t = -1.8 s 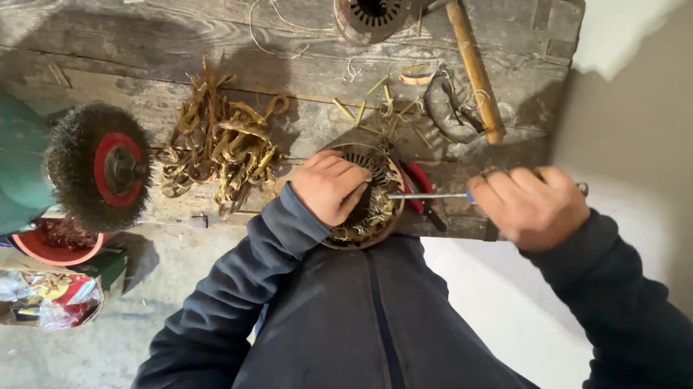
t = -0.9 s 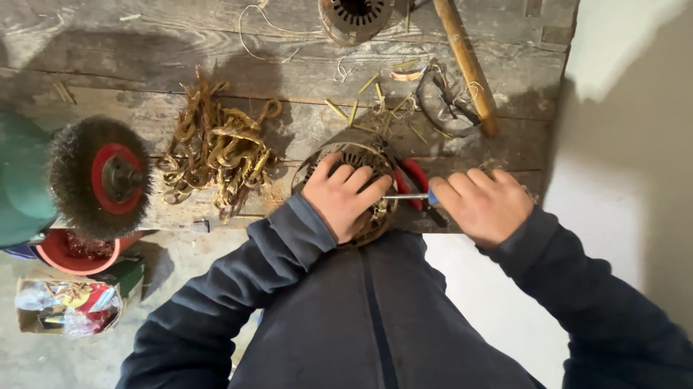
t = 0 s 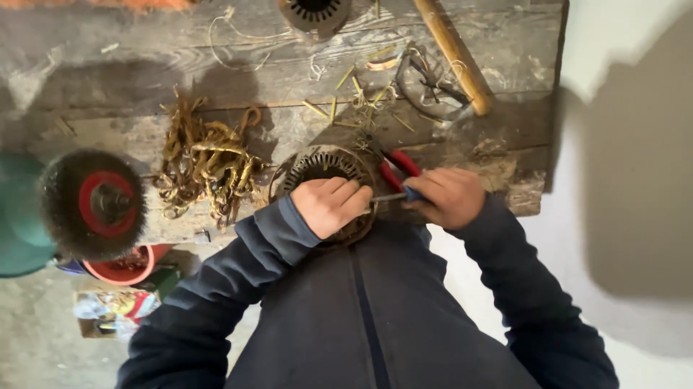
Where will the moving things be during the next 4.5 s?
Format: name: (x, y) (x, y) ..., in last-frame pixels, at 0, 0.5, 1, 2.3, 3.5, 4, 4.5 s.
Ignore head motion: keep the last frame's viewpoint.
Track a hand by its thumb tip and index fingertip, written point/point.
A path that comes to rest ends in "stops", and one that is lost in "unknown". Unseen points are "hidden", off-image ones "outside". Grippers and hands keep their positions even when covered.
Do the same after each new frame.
blue-handled screwdriver: (402, 196) (415, 201) (446, 149) (445, 142) stops
large motor stator in round housing: (324, 194) (339, 185) (328, 191) stops
bundle of copper wire: hidden (379, 207) (340, 201) (350, 226) (345, 234) (342, 228) (342, 235)
left hand: (359, 207)/(367, 190) (380, 218)/(369, 201) (323, 206)/(318, 189) (359, 240)/(357, 222) (348, 251)/(344, 222) (348, 230)/(329, 227) (357, 251)/(333, 204)
right hand: (407, 207)/(409, 184) (416, 211)/(419, 188) (451, 166)/(461, 149) (360, 229)/(349, 226) (351, 240)/(345, 246) (349, 240)/(356, 226) (350, 230)/(350, 219)

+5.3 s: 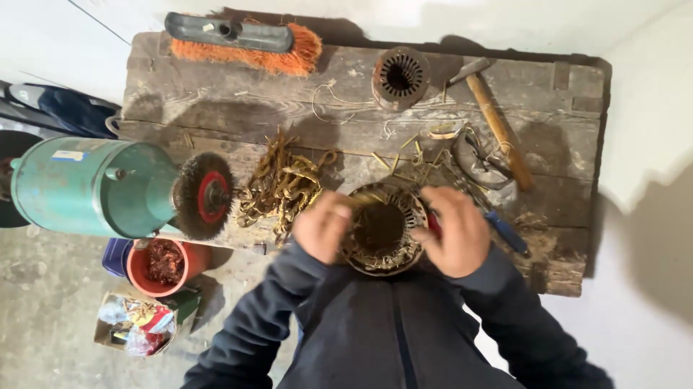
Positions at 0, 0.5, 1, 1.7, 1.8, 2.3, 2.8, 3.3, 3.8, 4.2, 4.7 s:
blue-handled screwdriver: (484, 212) (485, 213) (505, 229) (512, 250) (507, 249) (471, 240) (456, 238) (462, 244) (466, 241) (470, 256) (482, 259)
bundle of copper wire: (355, 202) (278, 184) (283, 183) hidden hidden hidden hidden hidden hidden hidden hidden
left hand: (344, 209)/(348, 202) (286, 196)/(275, 170) (292, 189)/(284, 168) (343, 269)/(356, 226) (342, 275)/(359, 234) (354, 263)/(349, 253) (357, 268)/(351, 258) (356, 268)/(353, 258) (356, 264)/(351, 255) (364, 283)/(365, 261) (370, 271)/(368, 265)
right hand: (413, 228)/(423, 199) (471, 225)/(481, 207) (500, 237)/(512, 226) (535, 265)/(527, 236) (537, 266)/(521, 236) (503, 262)/(482, 227) (483, 256)/(473, 232) (498, 259)/(478, 233) (493, 251)/(502, 249) (503, 268)/(503, 259) (497, 270)/(504, 260)

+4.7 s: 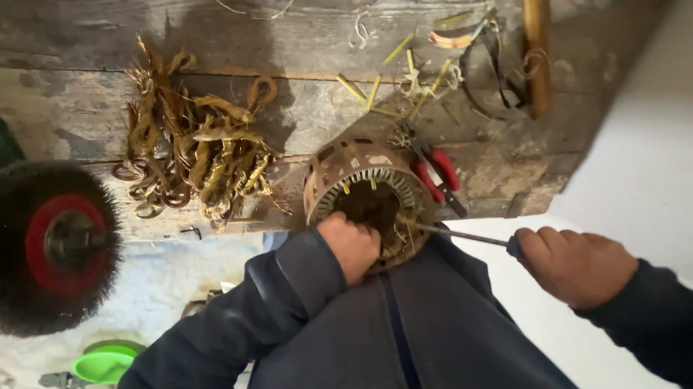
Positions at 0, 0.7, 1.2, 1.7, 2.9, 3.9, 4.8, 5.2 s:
blue-handled screwdriver: (502, 243) (516, 260) (494, 251) (463, 228) (497, 171) (523, 173) stops
large motor stator in round housing: (367, 203) (369, 203) (370, 202) (370, 205) (382, 237) (391, 238) stops
bundle of copper wire: (404, 221) (406, 218) (408, 219) (411, 222) (377, 230) (375, 299) (375, 284) (370, 271)
left hand: (364, 257)/(359, 247) (362, 259)/(357, 245) (363, 262)/(359, 246) (363, 258)/(360, 245) (415, 258)/(433, 231) (434, 360)/(446, 342) (415, 336)/(430, 316) (401, 332)/(406, 302)
right hand: (519, 256)/(527, 242) (535, 288)/(552, 278) (536, 269)/(525, 232) (476, 242)/(494, 229) (493, 187)/(514, 178) (463, 304)/(398, 327) (418, 306)/(382, 310) (403, 321)/(398, 302)

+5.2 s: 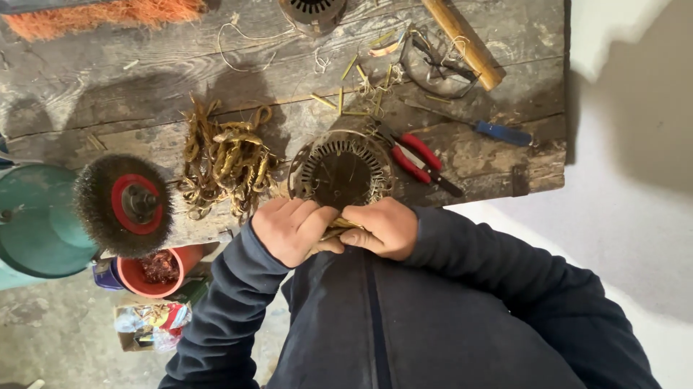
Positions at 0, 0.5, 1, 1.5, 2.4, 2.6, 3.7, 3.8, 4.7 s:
blue-handled screwdriver: (469, 123) (469, 123) (469, 123) (469, 123) (469, 123) (469, 123) (464, 123) (475, 128) (488, 199)
bundle of copper wire: (340, 226) (347, 224) (344, 222) (352, 218) (341, 224) (330, 213) (230, 212) (221, 213) hidden
left hand: (340, 247)/(331, 210) (342, 225)/(345, 226) (350, 234)/(324, 224) (336, 218)/(330, 221) (337, 219)/(335, 227) (329, 219)/(323, 206) (230, 216)/(222, 207) (223, 217)/(212, 211) (280, 235)/(277, 229)
right hand: (344, 241)/(343, 228) (348, 240)/(355, 224) (349, 234)/(352, 220) (347, 241)/(347, 208) (343, 233)/(346, 214) (343, 225)/(342, 208) (461, 135)/(471, 116) (480, 139)/(491, 122) (512, 210)/(500, 183)

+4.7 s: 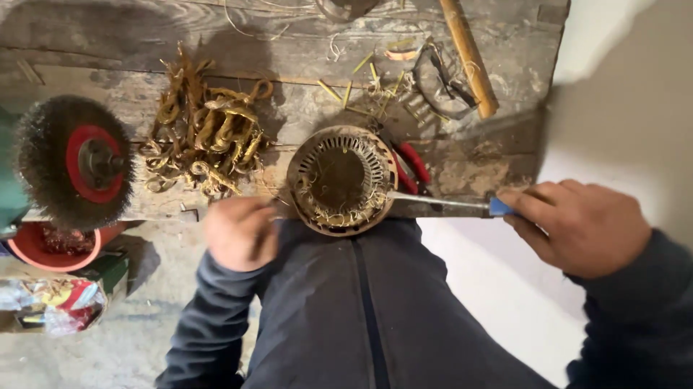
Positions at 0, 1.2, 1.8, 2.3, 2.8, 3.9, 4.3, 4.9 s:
blue-handled screwdriver: (483, 205) (464, 208) (469, 218) (476, 219) (477, 214) (467, 233) (467, 230) (461, 214)
large motor stator in round housing: (341, 179) (361, 172) stops
left hand: (267, 217)/(270, 211) (378, 175)/(369, 169) (377, 171)/(365, 168) (374, 172)/(365, 169) (373, 171)/(366, 168) (377, 173)/(370, 170) (382, 176)/(379, 172) (387, 196)/(398, 174)
right hand: (509, 219)/(501, 192) (494, 230)/(496, 198) (495, 247)/(492, 214) (504, 236)/(500, 206) (493, 227)/(493, 205) (477, 251)/(487, 241) (479, 246)/(495, 248) (470, 227)/(480, 221)

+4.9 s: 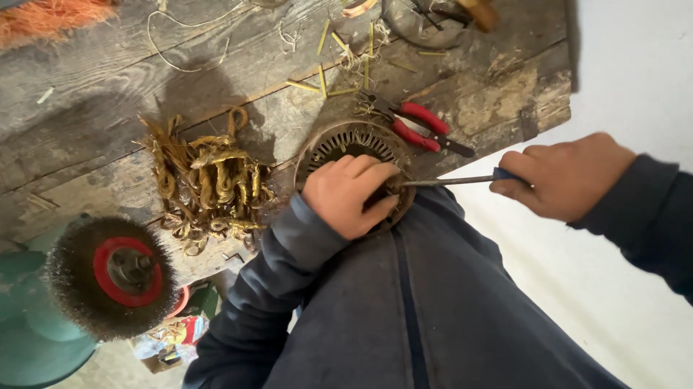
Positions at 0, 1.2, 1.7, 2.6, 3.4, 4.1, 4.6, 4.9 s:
blue-handled screwdriver: (485, 178) (411, 193) (408, 200) (429, 215) (429, 214) (437, 220) (469, 210) (469, 116)
large motor stator in round housing: (354, 176) (328, 173) (332, 176) (335, 173) (331, 171) (330, 157) (336, 170) (336, 170)
bundle of copper wire: (394, 186) hidden hidden (381, 194) (382, 191) (381, 202) (349, 230) (317, 217)
left hand: (388, 198)/(391, 171) (401, 191)/(400, 171) (405, 200)/(406, 180) (412, 209)/(414, 186) (408, 204)/(411, 183) (417, 215)/(409, 195) (370, 243)/(354, 220) (300, 232)/(297, 209)
right hand: (499, 191)/(511, 176) (424, 200)/(425, 197) (423, 208)/(416, 205) (441, 223)/(440, 211) (438, 225)/(439, 213) (450, 236)/(451, 215) (482, 229)/(490, 207) (473, 138)/(486, 130)

